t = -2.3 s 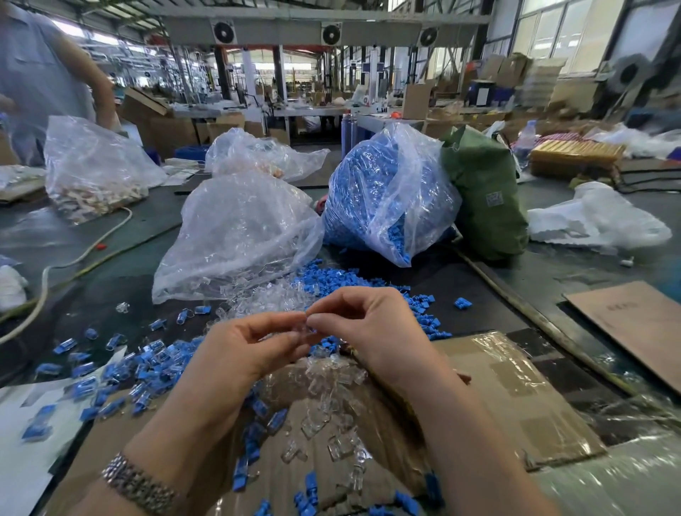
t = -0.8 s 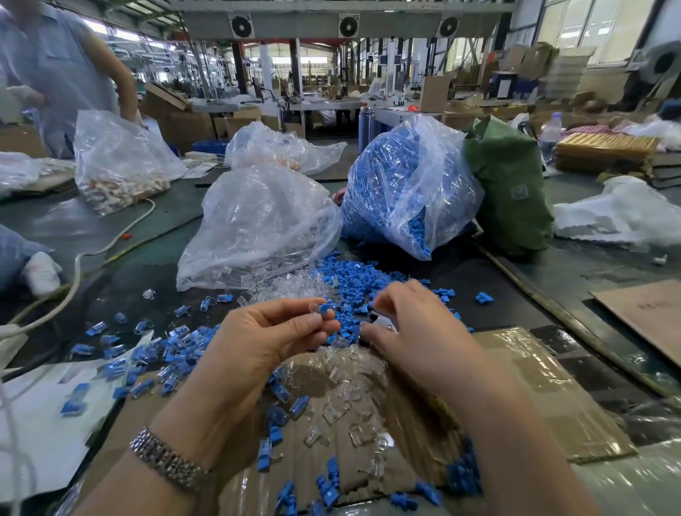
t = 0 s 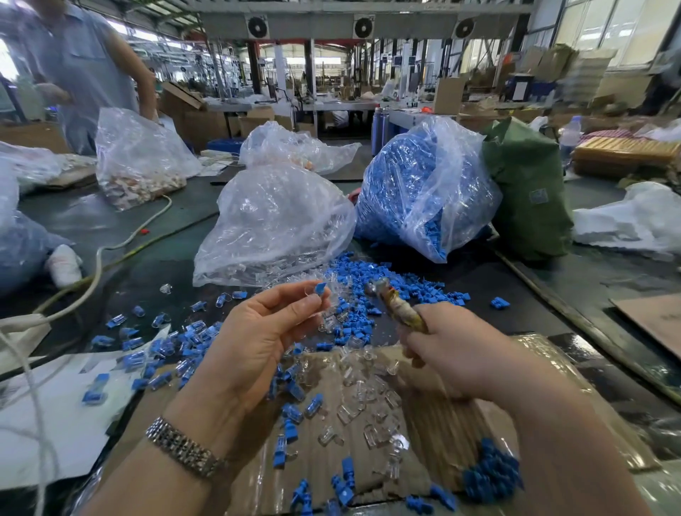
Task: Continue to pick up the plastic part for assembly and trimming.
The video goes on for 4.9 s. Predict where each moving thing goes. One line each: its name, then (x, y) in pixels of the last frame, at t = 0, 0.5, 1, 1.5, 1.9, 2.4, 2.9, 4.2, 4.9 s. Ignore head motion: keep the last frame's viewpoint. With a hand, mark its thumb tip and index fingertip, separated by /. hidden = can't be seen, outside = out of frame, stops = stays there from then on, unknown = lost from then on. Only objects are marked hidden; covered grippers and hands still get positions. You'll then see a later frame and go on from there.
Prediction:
cutting pliers with taped handle: (402, 310) (368, 322) (364, 322) (397, 338) (395, 335) (406, 353) (419, 372) (401, 347) (385, 327)
blue and clear plastic part: hidden hidden hidden hidden hidden (359, 334) (374, 311) (340, 312) (332, 295)
left hand: (313, 307)/(321, 290) (324, 304)/(326, 284) (323, 303)/(327, 287) (251, 319)/(263, 320) (328, 335)/(335, 335) (362, 338)/(359, 332) (358, 362)/(361, 351) (336, 328)/(342, 311) (327, 312)/(332, 294)
right hand: (402, 338)/(410, 352) (354, 341)/(368, 374) (344, 331)/(364, 359) (384, 346)/(410, 335) (387, 343)/(416, 342) (356, 326)/(358, 328) (378, 307)/(371, 309) (392, 366)/(430, 356) (374, 344)/(394, 375)

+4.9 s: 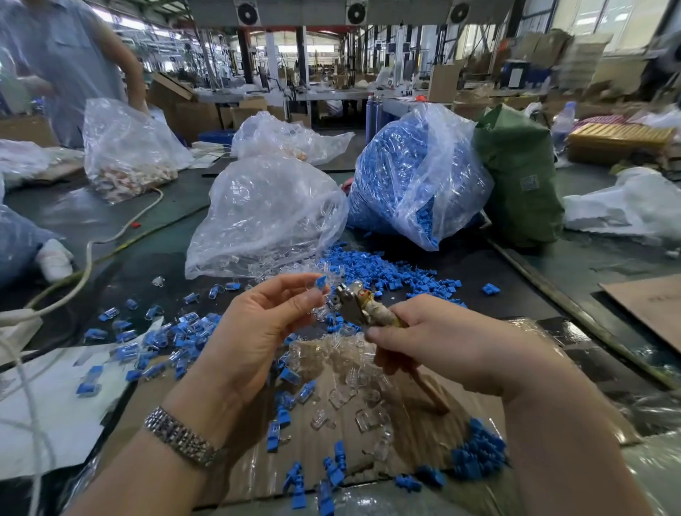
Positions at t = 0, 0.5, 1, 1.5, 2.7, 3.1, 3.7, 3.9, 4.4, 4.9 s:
cutting pliers with taped handle: (375, 313) (369, 316) (362, 315) (395, 308) (484, 368) stops
blue and clear plastic part: (322, 283) (329, 290) (326, 291) (259, 301) hidden hidden hidden hidden hidden hidden
blue and clear plastic part: hidden hidden hidden hidden hidden hidden (339, 290) (333, 302) stops
left hand: (318, 299)/(323, 281) (327, 304)/(332, 286) (324, 303)/(328, 285) (269, 300)/(275, 298) (352, 340)/(345, 335) (347, 339)/(338, 336) (330, 314)/(331, 307) (327, 310)/(334, 313) (325, 313)/(336, 302) (322, 310)/(338, 301)
right hand: (364, 331)/(385, 360) (357, 330)/(375, 361) (347, 327)/(371, 351) (381, 322)/(407, 335) (363, 315)/(348, 317) (348, 323)/(351, 321) (343, 293)/(345, 290) (337, 303)/(339, 303) stops

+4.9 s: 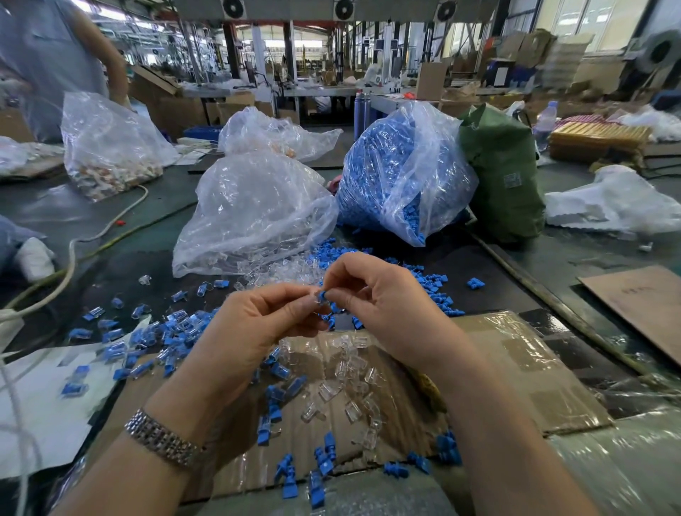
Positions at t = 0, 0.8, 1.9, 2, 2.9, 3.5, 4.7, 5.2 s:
cutting pliers with taped handle: (424, 383) (387, 328) (347, 308) (347, 309) (375, 299) (382, 317) (483, 357) (483, 357)
blue and clear plastic part: (320, 297) (311, 289) (302, 274) (306, 277) hidden hidden hidden hidden
left hand: (310, 304)/(326, 296) (305, 299)/(314, 288) (294, 287)/(300, 270) (298, 288)/(304, 273) (243, 286)/(244, 283) (337, 342)/(354, 327) (306, 297)/(319, 293) (320, 309)/(328, 300)
right hand: (326, 296)/(327, 297) (381, 350)/(414, 337) (333, 329)/(345, 356) (334, 329)/(344, 356) (362, 315)/(385, 318) (372, 329)/(404, 317) (334, 290)/(332, 290) (331, 294)/(329, 297)

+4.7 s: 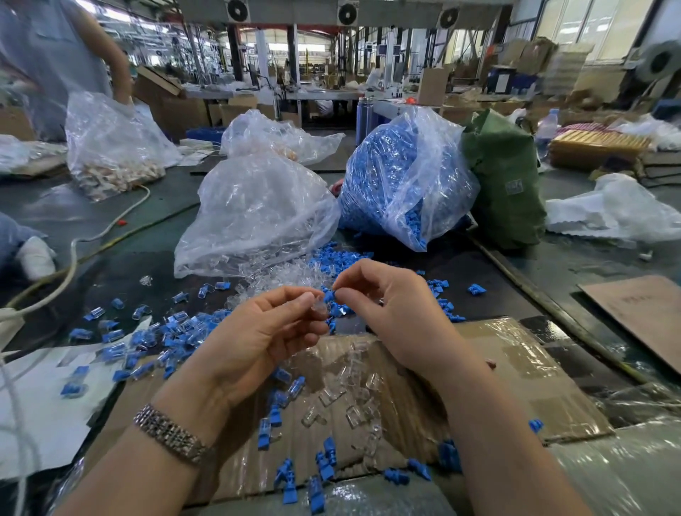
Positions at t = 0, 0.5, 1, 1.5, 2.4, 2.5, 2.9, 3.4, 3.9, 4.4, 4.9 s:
cutting pliers with taped handle: (490, 365) (490, 365) (386, 314) (383, 324) (357, 315) (355, 316) (343, 313) (387, 328) (404, 356) stops
blue and clear plastic part: (319, 304) (327, 303) (323, 298) (313, 288) (315, 287) (314, 286) (308, 287) hidden hidden hidden hidden
left hand: (310, 301)/(323, 298) (324, 313)/(332, 304) (318, 307)/(327, 296) (305, 299)/(318, 285) (313, 296)/(318, 285) (311, 295)/(319, 284) (306, 295)/(314, 283) (240, 299)/(244, 314) (313, 325)/(328, 308) (316, 341)/(329, 324) (353, 347)/(362, 329)
right hand: (338, 294)/(336, 294) (335, 299)/(334, 302) (369, 309)/(388, 299) (391, 345)/(409, 345) (339, 326)/(354, 355) (334, 322)/(355, 349) (328, 313)/(349, 346) (375, 339)/(402, 325) (346, 311)/(327, 317) (339, 309)/(335, 307) (349, 302)/(349, 299)

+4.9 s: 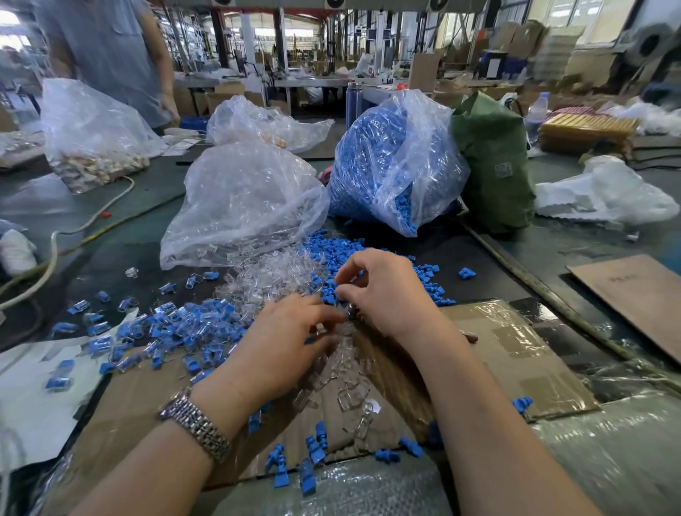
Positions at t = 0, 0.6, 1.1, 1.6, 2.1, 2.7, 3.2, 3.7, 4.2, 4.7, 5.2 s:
cutting pliers with taped handle: (466, 337) (466, 337) (466, 337) (466, 337) (466, 337) (372, 305) (342, 293) (339, 297) (374, 284) (376, 310) (467, 334)
blue and clear plastic part: hidden hidden (315, 277) (313, 280) (310, 279) (301, 274) (297, 266) (299, 271) hidden hidden hidden
left hand: (343, 333)/(351, 315) (343, 335)/(345, 328) (299, 281)/(310, 276) (303, 292)/(308, 283) (307, 291)/(315, 279) (293, 285)/(299, 275) (290, 281)/(296, 266) (298, 283)/(300, 266) (217, 291)/(226, 288) (316, 335)/(331, 330) (334, 314)/(328, 306)
right hand: (337, 288)/(338, 285) (339, 270)/(339, 266) (322, 277)/(322, 265) (322, 279)/(315, 268) (318, 281)/(319, 267) (375, 324)/(392, 329) (332, 309)/(344, 336) (320, 307)/(342, 328) (357, 300)/(383, 310) (367, 322)/(391, 307) (329, 306)/(327, 304)

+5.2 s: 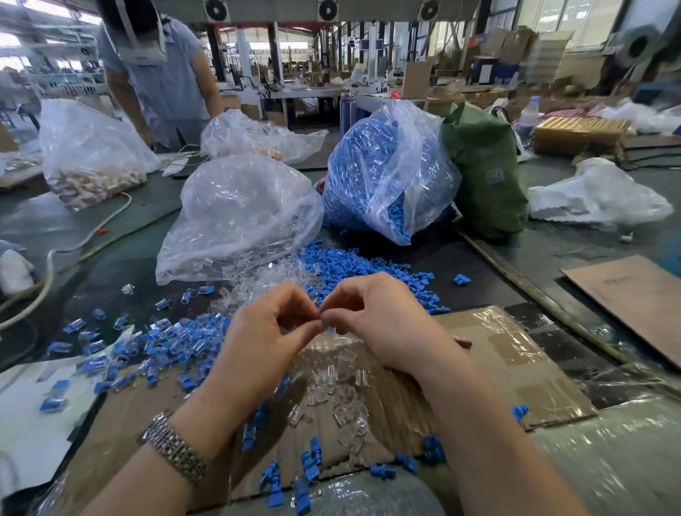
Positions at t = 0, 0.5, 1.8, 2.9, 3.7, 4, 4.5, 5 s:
cutting pliers with taped handle: (460, 343) (460, 343) (460, 343) (364, 305) (337, 310) (360, 289) (364, 309) (417, 330)
blue and clear plastic part: hidden hidden (310, 295) (291, 278) (301, 290) hidden hidden hidden
left hand: (327, 326)/(321, 318) (325, 340)/(337, 332) (307, 304)/(321, 295) (284, 292)/(292, 277) (303, 301)/(305, 282) (254, 293)/(257, 289) (275, 317)/(284, 320) (310, 378)/(330, 368)
right hand: (322, 318)/(320, 316) (347, 290)/(344, 293) (320, 291)/(316, 292) (354, 324)/(375, 342) (315, 320)/(341, 349) (343, 297)/(369, 328) (353, 322)/(379, 304) (311, 331)/(303, 333)

